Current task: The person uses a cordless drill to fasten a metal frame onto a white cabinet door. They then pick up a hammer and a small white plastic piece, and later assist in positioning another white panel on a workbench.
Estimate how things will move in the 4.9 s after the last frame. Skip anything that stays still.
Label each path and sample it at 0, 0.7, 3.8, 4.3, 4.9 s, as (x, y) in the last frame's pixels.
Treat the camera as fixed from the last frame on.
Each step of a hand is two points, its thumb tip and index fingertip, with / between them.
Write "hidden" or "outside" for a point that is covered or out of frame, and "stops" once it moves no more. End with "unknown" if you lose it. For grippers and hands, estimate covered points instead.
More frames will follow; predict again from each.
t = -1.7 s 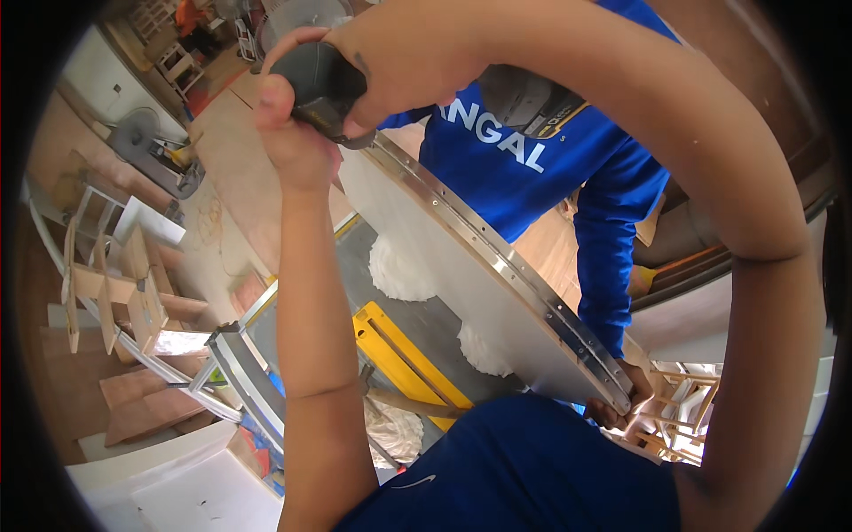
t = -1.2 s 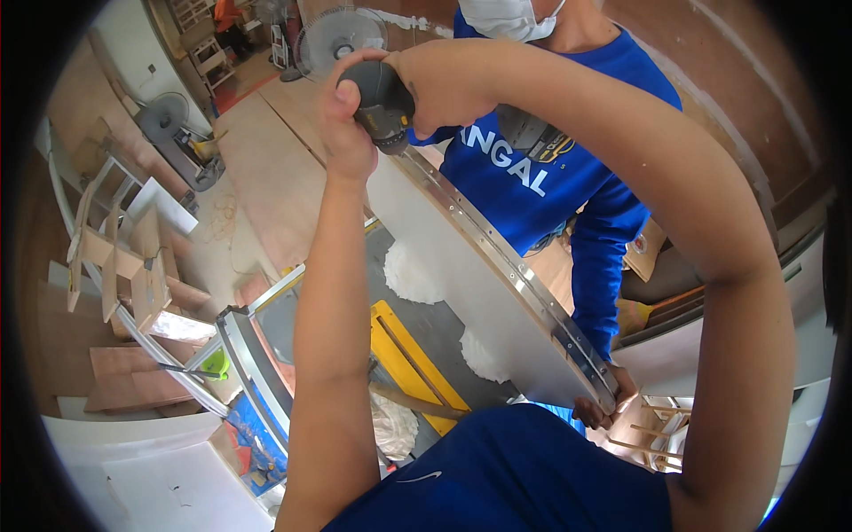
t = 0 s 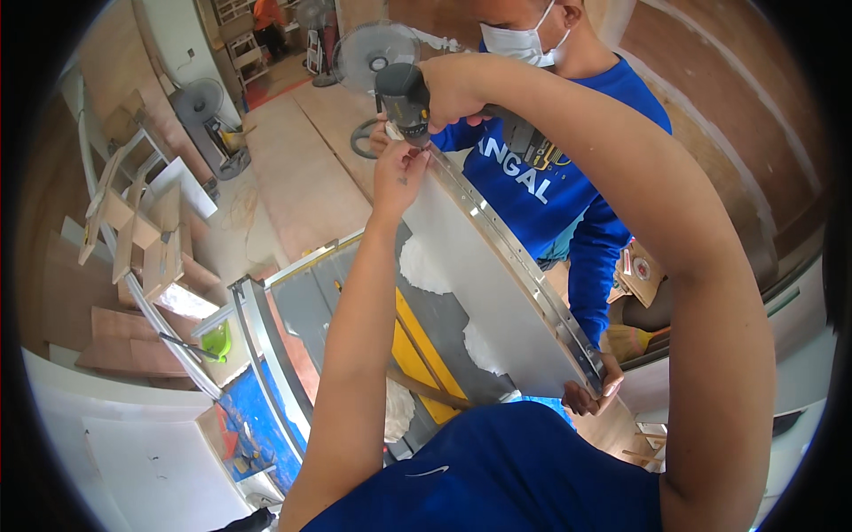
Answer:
grey and yellow cordless drill: (406, 97) (535, 169) (640, 326) (668, 307) (594, 379)
small screw: hidden hidden hidden (394, 351) (446, 366)
left hand: (426, 156)/(424, 148) (401, 152)/(399, 143) (379, 363)/(382, 358) (394, 357)/(389, 351) (435, 373)/(441, 364)
right hand: (440, 131)/(427, 108) (436, 148)/(441, 129) (682, 352)/(670, 267) (679, 367)/(681, 305) (589, 442)/(601, 328)

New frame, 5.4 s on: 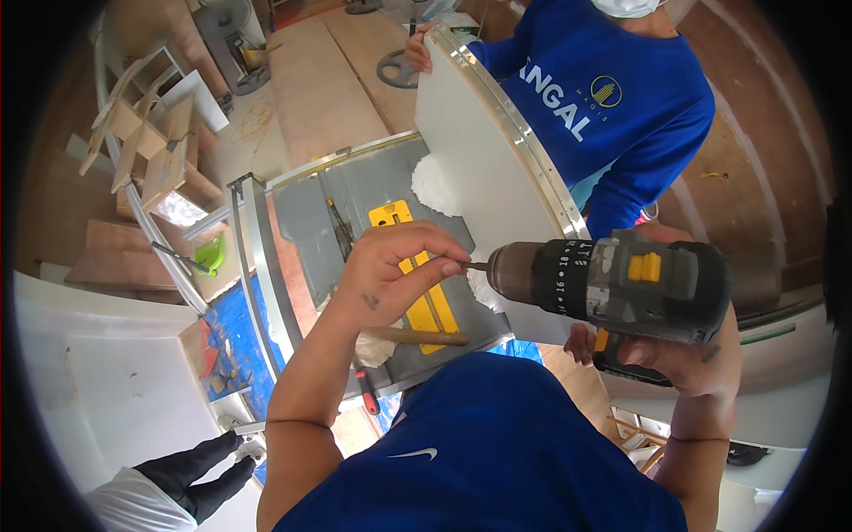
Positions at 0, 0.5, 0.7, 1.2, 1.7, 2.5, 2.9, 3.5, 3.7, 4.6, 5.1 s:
grey and yellow cordless drill: (628, 290) (609, 204) (596, 174) (550, 45) outside outside outside outside outside outside outside
small screw: (465, 265) (462, 214) (459, 196) (468, 111) (463, 59) (466, 66) hidden hidden hidden hidden hidden
left hand: (452, 267)/(460, 260) (452, 216)/(456, 216) (449, 201)/(454, 200) (462, 114)/(465, 104) (460, 61)/(461, 58) (460, 67)/(464, 61) outside outside outside outside outside
right hand: (623, 367)/(635, 232) (602, 269)/(608, 176) (588, 230)/(586, 178) (539, 80)/(537, 56) outside (480, 12)/(500, 18) (482, 18)/(507, 19) (478, 21)/(513, 19) (480, 18)/(511, 19) (480, 24)/(521, 24) (482, 26)/(523, 28)

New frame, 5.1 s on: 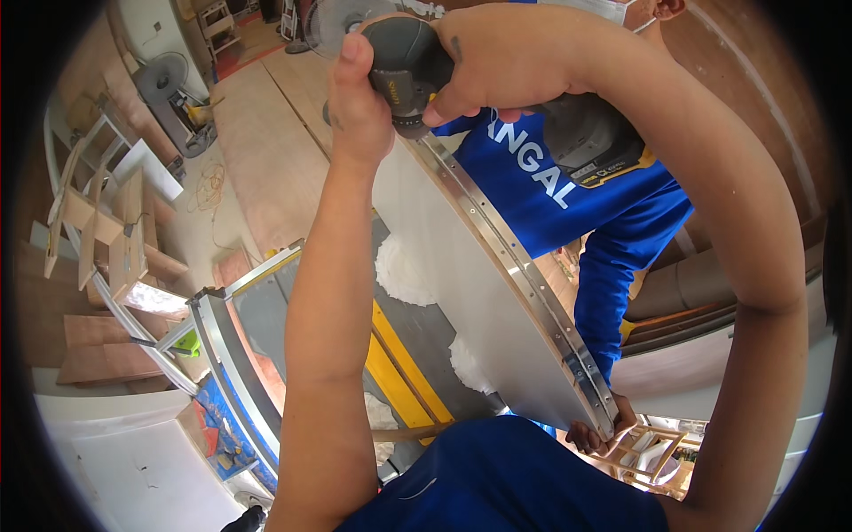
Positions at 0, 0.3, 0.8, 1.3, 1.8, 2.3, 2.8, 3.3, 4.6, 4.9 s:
grey and yellow cordless drill: (410, 69) (411, 71) (412, 73) (415, 75) (417, 72) (429, 65) (412, 70) (428, 68) (434, 69) (442, 70)
left hand: (331, 41)/(410, 26) (328, 46)/(405, 29) (328, 50)/(405, 30) (337, 51)/(411, 32) (348, 46)/(416, 34) (358, 45)/(419, 18) (318, 64)/(383, 27) (329, 63)/(385, 24) (350, 63)/(446, 11) (354, 53)/(435, 23)
right hand: (436, 123)/(495, 110) (439, 125)/(495, 110) (446, 126)/(491, 99) (461, 125)/(497, 105) (458, 121)/(497, 106) (469, 109)/(481, 94) (472, 108)/(488, 97) (474, 101)/(501, 93) (474, 107)/(493, 97) (474, 112)/(490, 104)

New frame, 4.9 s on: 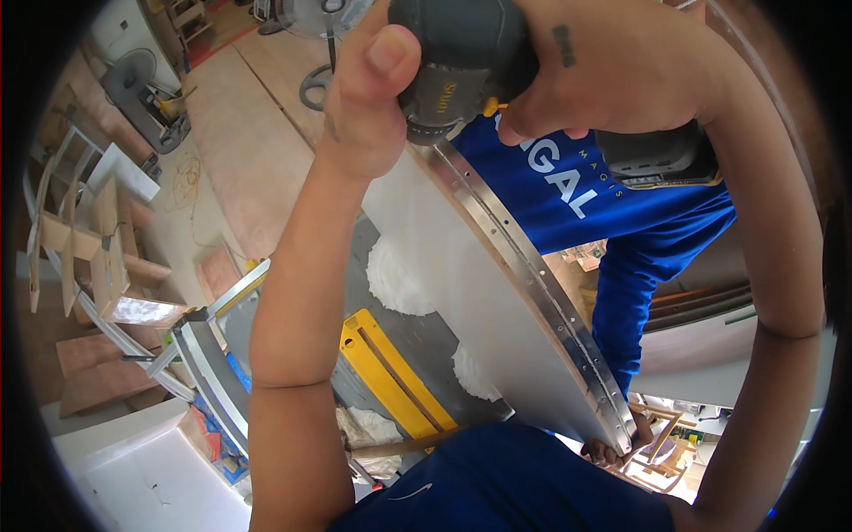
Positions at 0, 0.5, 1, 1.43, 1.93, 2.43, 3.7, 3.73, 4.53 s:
grey and yellow cordless drill: (463, 60) (458, 61) (453, 63) (456, 65) (451, 67) (442, 76) (756, 361) (756, 378) (656, 363)
white cabinet door with metal hinge: (487, 290) (487, 290) (487, 290) (487, 290) (487, 290) (487, 290) (461, 313) (462, 310) (470, 306)
left hand: (318, 36)/outside (315, 52)/(390, 30) (313, 67)/(376, 49) (383, 51)/(464, 3) (369, 59)/outside (374, 67)/(462, 12) (475, 229)/(405, 200) (483, 229)/(414, 202) (473, 204)/(421, 170)
right hand: (515, 133)/(531, 114) (522, 135)/(546, 116) (523, 136)/(552, 119) (511, 135)/(510, 101) (509, 137)/(503, 104) (511, 139)/(524, 121) (726, 405)/(759, 342) (728, 416)/(767, 356) (649, 369)/(649, 359)

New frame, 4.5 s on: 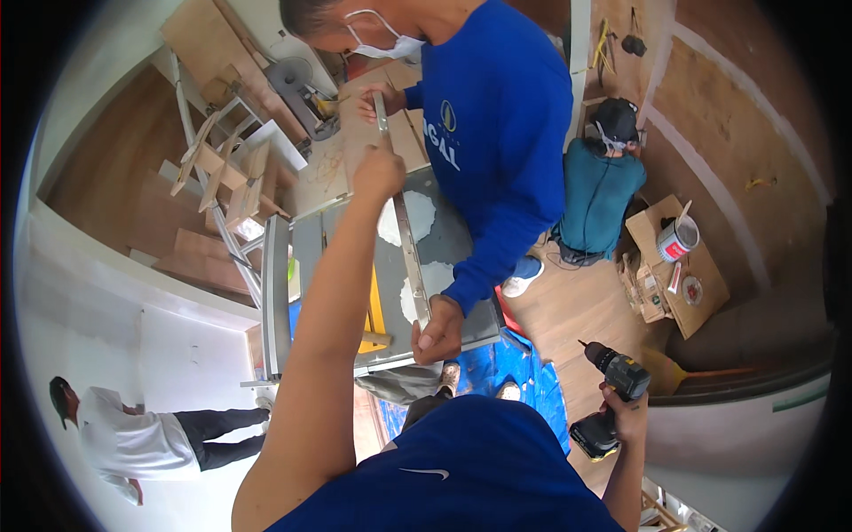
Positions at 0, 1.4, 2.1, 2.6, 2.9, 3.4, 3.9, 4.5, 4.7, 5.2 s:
grey and yellow cordless drill: (618, 388) (482, 471) (270, 331) (347, 299) (375, 269) (377, 266) (384, 291) (327, 254) stops
white cabinet door with metal hinge: (405, 226) (442, 246) (429, 250) (431, 256) (431, 253) (429, 251) (431, 240) (435, 224) (429, 222) (457, 257)
left hand: (400, 154)/(380, 138) (432, 163)/(404, 133) (414, 221)/(411, 205) (426, 231)/(429, 221) (420, 230)/(427, 218) (418, 220)/(428, 206) (443, 266)/(443, 241) (444, 267)/(447, 242) (441, 267)/(450, 242) (371, 251)/(374, 218)
right hand: (604, 390)/(611, 380) (570, 514)/(676, 421) (306, 390)/(341, 322) (343, 319)/(357, 274) (361, 285)/(385, 248) (363, 283)/(387, 247) (375, 305)/(398, 269) (363, 364)/(373, 331) (433, 303)/(445, 274) (461, 301)/(481, 279)

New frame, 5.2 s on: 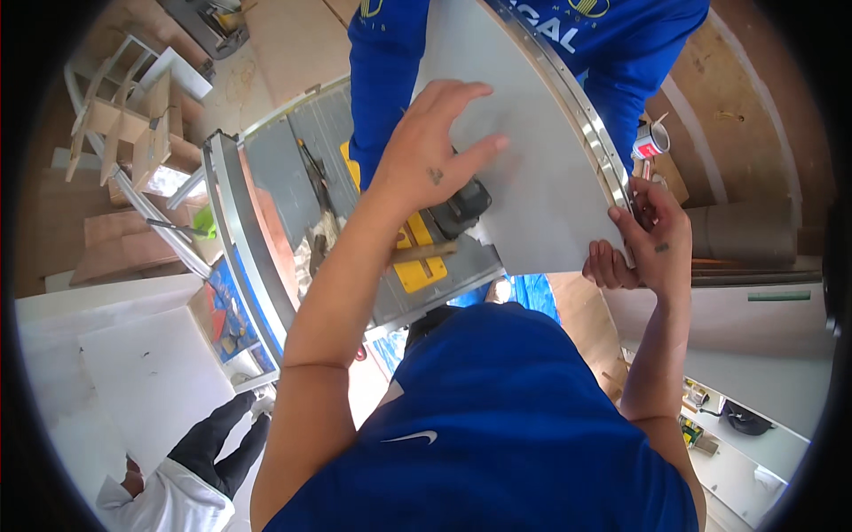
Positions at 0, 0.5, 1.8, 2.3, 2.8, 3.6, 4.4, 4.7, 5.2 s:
white cabinet door with metal hinge: (526, 153) (517, 139) (496, 111) (499, 108) (502, 109) (503, 104) (506, 108) (508, 119) (496, 116)
left hand: (507, 149)/(498, 100) (511, 210)/(503, 165) (473, 223)/(469, 206) (474, 222)/(471, 203) (473, 221)/(469, 204) (473, 221)/(469, 204) (490, 203)/(482, 156) (566, 109)/(572, 36) (550, 111)/(549, 61)
right hand: (618, 213)/(632, 187) (620, 212)/(633, 190) (614, 217)/(626, 187) (612, 217)/(627, 187) (610, 215)/(624, 186) (609, 216)/(623, 187) (615, 213)/(626, 192) (613, 213)/(628, 204) (617, 214)/(633, 214)

